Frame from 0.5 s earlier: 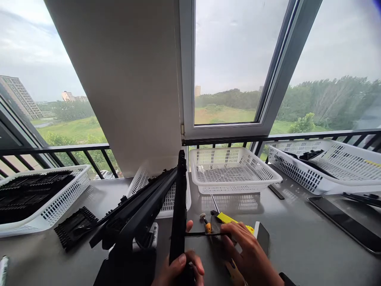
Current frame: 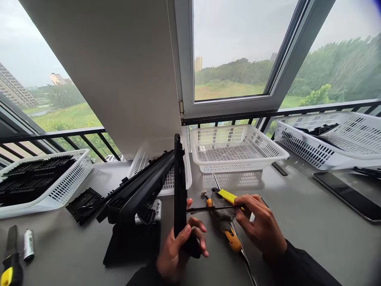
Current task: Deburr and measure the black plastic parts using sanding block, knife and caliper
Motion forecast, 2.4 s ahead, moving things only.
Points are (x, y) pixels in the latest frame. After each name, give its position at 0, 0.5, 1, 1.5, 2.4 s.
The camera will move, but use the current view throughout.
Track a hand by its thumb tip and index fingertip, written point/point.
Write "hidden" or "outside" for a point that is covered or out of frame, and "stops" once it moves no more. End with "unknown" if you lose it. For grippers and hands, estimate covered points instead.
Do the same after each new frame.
long black plastic part: (180, 196) (191, 201) (196, 207) (197, 207) (205, 205)
black caliper: (213, 209) (214, 213) (217, 216) (214, 215) (222, 205)
left hand: (190, 224)/(190, 199) (202, 236)/(217, 243) (211, 248)/(225, 243) (216, 251)/(230, 263) (222, 274)/(227, 247)
right hand: (236, 206)/(234, 210) (220, 215)/(216, 215) (225, 219)/(222, 216) (223, 218)/(216, 216) (234, 211)/(227, 203)

